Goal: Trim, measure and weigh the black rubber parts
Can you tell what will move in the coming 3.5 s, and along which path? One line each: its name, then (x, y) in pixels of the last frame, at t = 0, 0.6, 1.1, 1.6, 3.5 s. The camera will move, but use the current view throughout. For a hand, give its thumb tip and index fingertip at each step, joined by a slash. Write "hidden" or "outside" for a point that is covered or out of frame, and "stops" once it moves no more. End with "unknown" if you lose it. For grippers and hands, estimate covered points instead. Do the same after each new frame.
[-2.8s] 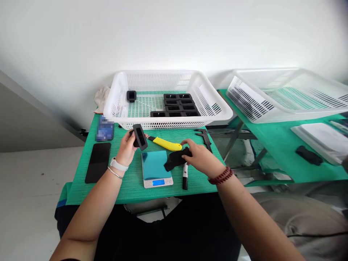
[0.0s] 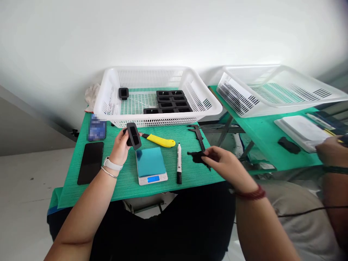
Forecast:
black rectangular rubber part: (134, 136) (136, 136) (147, 145) (143, 145) (133, 140)
black cloth: (197, 157) (200, 153) (191, 149) (186, 149) (125, 147)
left hand: (128, 129)/(134, 128) (132, 132)/(135, 128) (145, 145)/(147, 137) (144, 145)/(143, 139) (136, 143)/(143, 137)
right hand: (202, 157)/(205, 157) (205, 151)/(210, 152) (195, 148)/(200, 142) (188, 146)/(191, 147) (132, 160)/(125, 140)

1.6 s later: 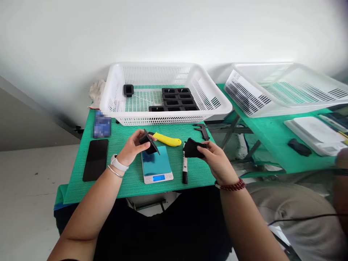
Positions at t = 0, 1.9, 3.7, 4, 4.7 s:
black rectangular rubber part: (150, 143) (139, 138) (143, 146) (147, 150) (147, 148)
black cloth: (193, 149) (132, 144) hidden hidden (162, 150)
left hand: (151, 143)/(149, 137) (142, 141)/(148, 135) unknown
right hand: (195, 145)/(198, 147) (138, 159)/(132, 138) (147, 172)/(135, 161) (158, 160)/(150, 149) (164, 142)/(153, 144)

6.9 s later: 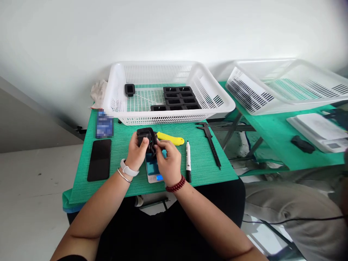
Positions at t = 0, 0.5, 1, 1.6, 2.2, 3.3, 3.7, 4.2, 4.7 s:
black rectangular rubber part: (145, 138) (147, 138) (143, 135) (151, 139) (153, 138) stops
black cloth: (153, 143) (155, 142) (152, 139) (161, 142) (163, 140) stops
left hand: (149, 138)/(148, 133) (147, 136)/(150, 134) (141, 134)/(145, 130) (135, 131)/(132, 134) (130, 126)/(128, 131) (158, 141)/(151, 140) (159, 141)/(151, 141) (158, 141)/(153, 140) (157, 142)/(154, 138)
right hand: (159, 142)/(155, 143) (159, 138)/(156, 139) (154, 138)/(152, 138) (160, 136)/(158, 136) (161, 133)/(160, 134) (160, 135)/(158, 136) (161, 139)/(160, 134) (162, 139)/(165, 129) (161, 140)/(168, 129)

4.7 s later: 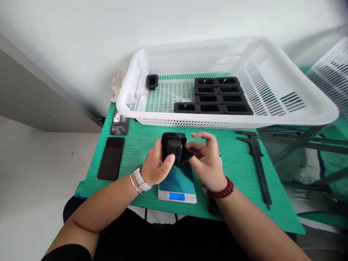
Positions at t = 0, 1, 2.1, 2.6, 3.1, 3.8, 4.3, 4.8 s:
black rectangular rubber part: (173, 148) (174, 147) (169, 140) (175, 147) (176, 148) (173, 154) stops
black cloth: (186, 154) (187, 154) (189, 142) (188, 151) (189, 148) (189, 148) (185, 151) (183, 148)
left hand: (174, 155)/(172, 147) (174, 154)/(173, 149) (167, 143)/(170, 142) (177, 154)/(177, 145) (177, 155)/(178, 146) (177, 159)/(171, 157) (179, 163)/(164, 157) (178, 161)/(163, 157)
right hand: (181, 152)/(192, 138) (184, 151)/(187, 156) (188, 142)/(189, 148) (185, 148)/(190, 156) (186, 151)/(190, 154) (186, 148)/(189, 152) (186, 147)/(185, 150) (184, 148)/(181, 148)

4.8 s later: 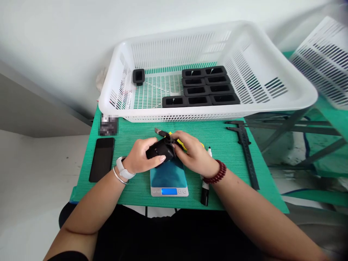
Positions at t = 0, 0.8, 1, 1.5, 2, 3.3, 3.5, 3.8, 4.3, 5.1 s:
black rectangular rubber part: (159, 152) (158, 152) (159, 152) (164, 140) (166, 139) (166, 141) (165, 140) (161, 146) (161, 147) (159, 144)
black cloth: (171, 144) (172, 147) (171, 143) (180, 135) (183, 138) (181, 136) (180, 133) (176, 135) (172, 143) (173, 140)
left hand: (166, 158)/(152, 155) (165, 156)/(155, 154) (166, 157)/(152, 154) (167, 157)/(156, 141) (164, 150)/(153, 142) (164, 153)/(158, 136) (163, 151)/(157, 136) (165, 155)/(163, 138) (160, 151)/(161, 140) (160, 144)/(157, 136)
right hand: (172, 143)/(169, 144) (171, 142)/(175, 152) (172, 145)/(170, 144) (178, 133)/(178, 140) (181, 133)/(184, 143) (181, 133)/(184, 145) (181, 133)/(178, 138) (176, 137)/(174, 138) (173, 140)/(180, 136) (179, 140)/(179, 144)

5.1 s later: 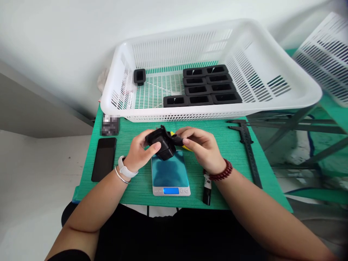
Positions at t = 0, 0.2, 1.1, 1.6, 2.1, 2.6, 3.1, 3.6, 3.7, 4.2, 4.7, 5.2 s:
black rectangular rubber part: (161, 144) (160, 142) (162, 145) (165, 144) (163, 145) (162, 145) (164, 145) (164, 145) (165, 146) (162, 141) (161, 147) (163, 151)
black cloth: (175, 139) (171, 140) (173, 144) (176, 141) (174, 143) (174, 142) (177, 143) (177, 142) (178, 142) (182, 135) (177, 137) (177, 149)
left hand: (162, 144)/(159, 136) (161, 143)/(158, 133) (169, 152)/(165, 138) (169, 152)/(163, 137) (166, 150)/(162, 137) (163, 149)/(162, 137) (166, 150)/(161, 139) (170, 156)/(161, 140) (170, 158)/(162, 140) (160, 146)/(157, 136) (166, 151)/(164, 140) (174, 160)/(167, 148)
right hand: (182, 140)/(182, 143) (184, 137)/(181, 148) (174, 144)/(173, 145) (177, 141)/(176, 142) (175, 144)/(174, 144) (172, 144)/(176, 147) (175, 139)/(182, 149) (176, 140)/(179, 148) (177, 140)/(180, 149) (183, 134)/(180, 145) (176, 138)/(172, 141) (170, 145)/(171, 145)

